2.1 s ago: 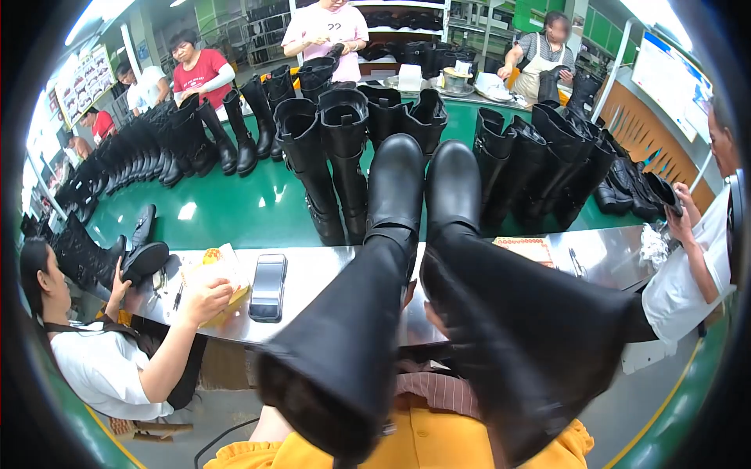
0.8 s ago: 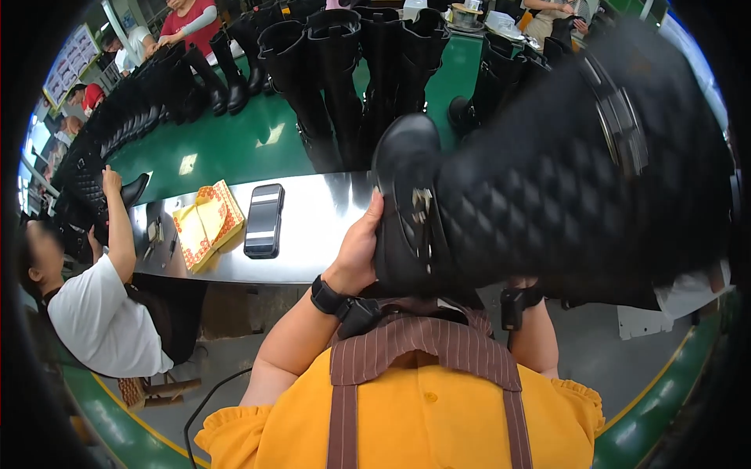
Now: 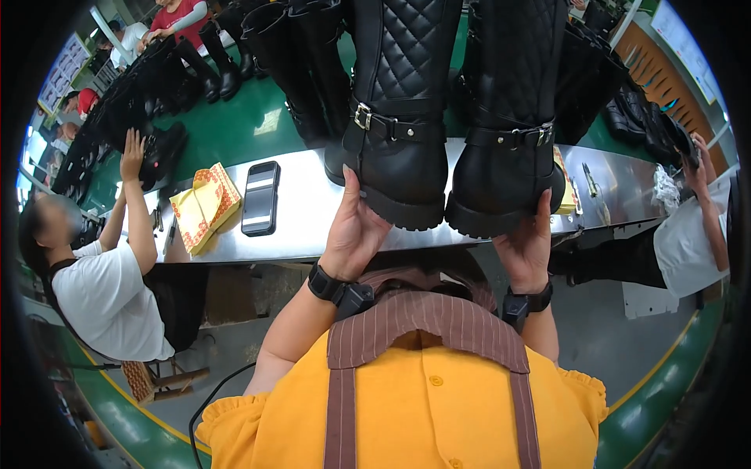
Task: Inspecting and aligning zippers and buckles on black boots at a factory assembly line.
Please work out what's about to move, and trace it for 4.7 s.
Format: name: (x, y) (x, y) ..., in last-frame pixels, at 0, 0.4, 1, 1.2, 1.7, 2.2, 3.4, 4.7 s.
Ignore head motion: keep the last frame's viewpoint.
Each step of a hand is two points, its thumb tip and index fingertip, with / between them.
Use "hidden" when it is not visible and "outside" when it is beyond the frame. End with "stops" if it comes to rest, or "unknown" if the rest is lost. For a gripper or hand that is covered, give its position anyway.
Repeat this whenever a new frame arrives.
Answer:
black quilted tall boot: (397, 106) (391, 79) (412, 78) (471, 66) (497, 118) (479, 127) outside outside
black quilted tall boot: (510, 117) (503, 82) (507, 88) (538, 99) (548, 147) (521, 141) outside outside
black quilted tall boot: (361, 46) (361, 46) (361, 46) (361, 46) (361, 46) (361, 46) (361, 46) (247, 33)
black quilted tall boot: (397, 45) (397, 45) (397, 45) (397, 45) (397, 45) (397, 45) (397, 45) (294, 31)
left hand: (343, 173)/(381, 160) (341, 173)/(377, 160) (354, 166)/(395, 161) (377, 149)/(420, 142) (400, 170)/(432, 170) (417, 187)/(441, 179) (331, 171)/(341, 168) (302, 69)/(293, 73)
right hand: (548, 195)/(510, 178) (533, 196)/(500, 176) (528, 193)/(491, 180) (487, 204)/(483, 172) (600, 54)/outside (571, 84)/(537, 0) outside (516, 71)/(520, 31)

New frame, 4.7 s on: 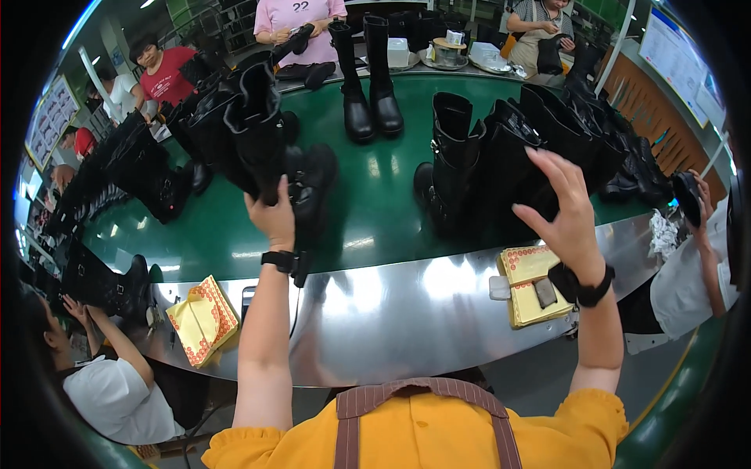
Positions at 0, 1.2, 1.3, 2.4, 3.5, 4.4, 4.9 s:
black quilted tall boot: (383, 82) (383, 82) (383, 82) (375, 89) (372, 96) (352, 133) (352, 133)
black quilted tall boot: (449, 158) (314, 191) (302, 183) (258, 201) (255, 193) (356, 269) (335, 300)
black quilted tall boot: (495, 158) (391, 200) (381, 193) (334, 191) (328, 186) (482, 247) (512, 274)
black quilted tall boot: (223, 141) (207, 145) stops
black quilted tall boot: (272, 147) (232, 233) stops
left hand: (287, 181)/(278, 183) (388, 294)/(357, 244) (384, 284)/(353, 238) (319, 247)/(314, 236) (321, 241)/(313, 228) (359, 319)/(355, 296) (339, 371)/(192, 336)
right hand: (524, 206)/(535, 158) (331, 309)/(337, 305) (317, 301)/(327, 297) (374, 132)/(385, 118) (364, 158)/(370, 149) (478, 300)/(484, 280) (519, 347)/(544, 331)

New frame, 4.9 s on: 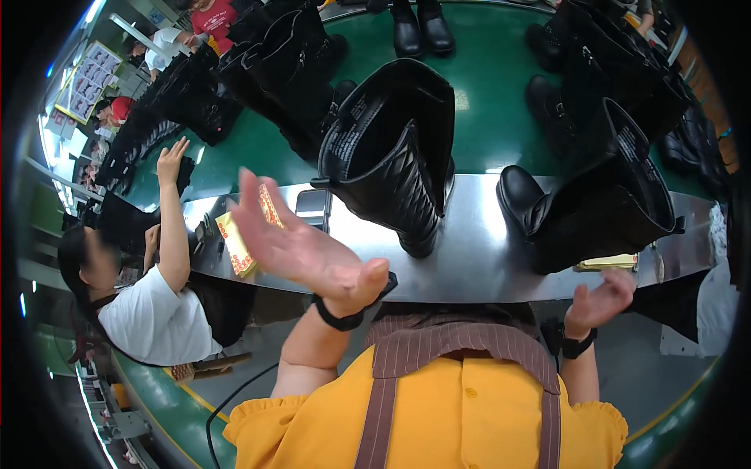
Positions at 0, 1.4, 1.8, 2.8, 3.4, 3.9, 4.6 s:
black quilted tall boot: (399, 164) (388, 183) (394, 184) (370, 180) (370, 180) (384, 187) (469, 268)
black quilted tall boot: (587, 199) (587, 199) (587, 199) (587, 188) (576, 183) (559, 199) (556, 265)
left hand: (391, 253)/(225, 206) (432, 274)/(417, 248) (421, 256)/(415, 246) (528, 243)/(519, 256) (397, 293)/(374, 260) (423, 215)/(436, 197) (410, 184)/(430, 170)
right hand: (584, 285)/(611, 274) (434, 248)/(440, 247) (441, 208)/(442, 243) (532, 264)/(541, 241) (524, 262)/(536, 224) (523, 231)/(506, 214) (501, 194)/(506, 162)

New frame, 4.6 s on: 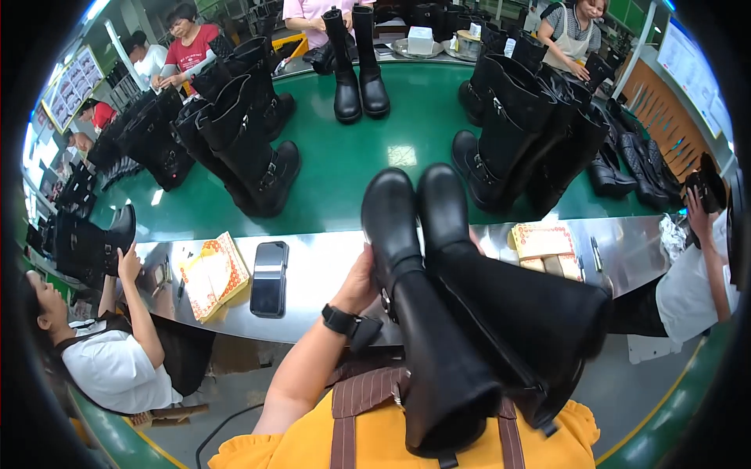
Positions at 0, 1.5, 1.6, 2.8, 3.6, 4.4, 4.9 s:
black quilted tall boot: (422, 311) (444, 266) (438, 239) (354, 179) (401, 200) (407, 63) (407, 82)
black quilted tall boot: (505, 299) (562, 263) (564, 232) (439, 164) (462, 222) (384, 68) (378, 82)
left hand: (366, 237)/(383, 224) (355, 242)/(391, 237) (351, 240)/(386, 235) (334, 251)/(350, 234) (386, 252)/(414, 242) (340, 244)/(356, 240) (340, 238)/(353, 235)
right hand: (448, 243)/(452, 214) (475, 256)/(439, 245) (479, 250)/(440, 242) (477, 246)/(456, 234) (449, 331)/(409, 274) (384, 118)/(398, 96) (381, 221)/(381, 202)

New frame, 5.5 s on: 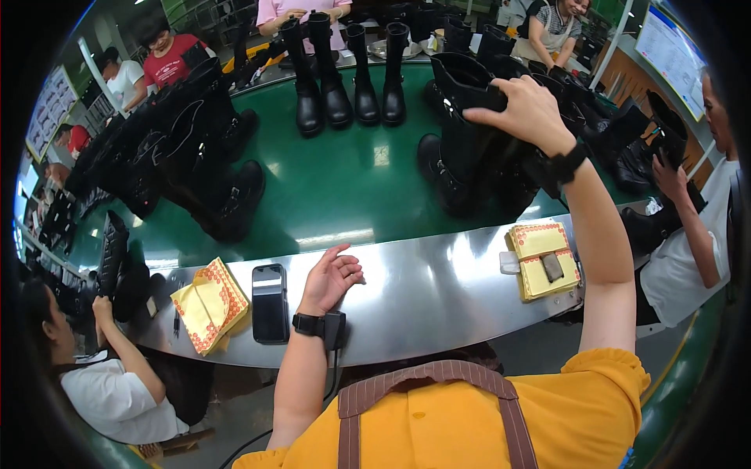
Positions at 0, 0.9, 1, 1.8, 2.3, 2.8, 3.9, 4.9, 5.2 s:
black quilted tall boot: (464, 135) (321, 232) (322, 224) (347, 238) (371, 311) (294, 258) (288, 251) (311, 262) (291, 259)
black quilted tall boot: (510, 147) (517, 213) (505, 206) (518, 214) stops
left hand: (334, 250)/(349, 246) (384, 268)/(380, 254) (382, 276)/(377, 262) (380, 300)/(361, 270) (359, 447)/(363, 417) (363, 329)/(308, 297) (359, 329)/(324, 305) (254, 256)/(278, 189) (319, 300)/(213, 314)
right hand: (473, 113)/(501, 89) (459, 311)/(493, 263) (460, 294)/(479, 268) (419, 250)/(412, 211) (415, 200)/(389, 217) (402, 312)/(406, 298) (348, 292)/(359, 315) (345, 297)/(353, 307) (351, 297)/(358, 311)

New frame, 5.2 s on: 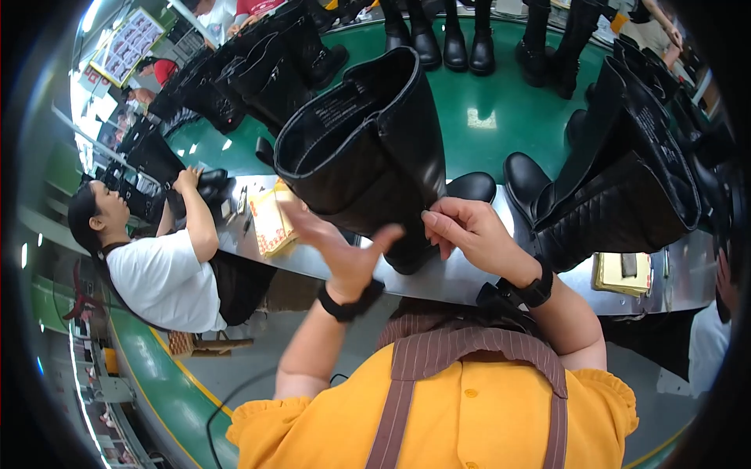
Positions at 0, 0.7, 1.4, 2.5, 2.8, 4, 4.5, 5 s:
black quilted tall boot: (375, 164) (382, 168) (390, 160) (380, 164) (380, 164) (407, 180) (414, 123) (380, 95)
black quilted tall boot: (610, 176) (610, 176) (610, 176) (612, 179) (621, 177) (617, 214) (522, 158) (458, 158)
left hand: (395, 215)/(281, 200) (431, 253)/(411, 226) (433, 255)/(418, 231) (535, 239)/(529, 249) (572, 199)/(568, 223) (454, 221)/(460, 200) (465, 247)/(463, 232) (502, 272)/(449, 236)
right hand: (428, 217)/(431, 235) (504, 118)/(474, 121) (440, 119)/(429, 127) (547, 260)/(558, 240) (550, 256)/(561, 238) (561, 243)/(551, 224) (484, 277)/(536, 223) (529, 169)/(542, 172)

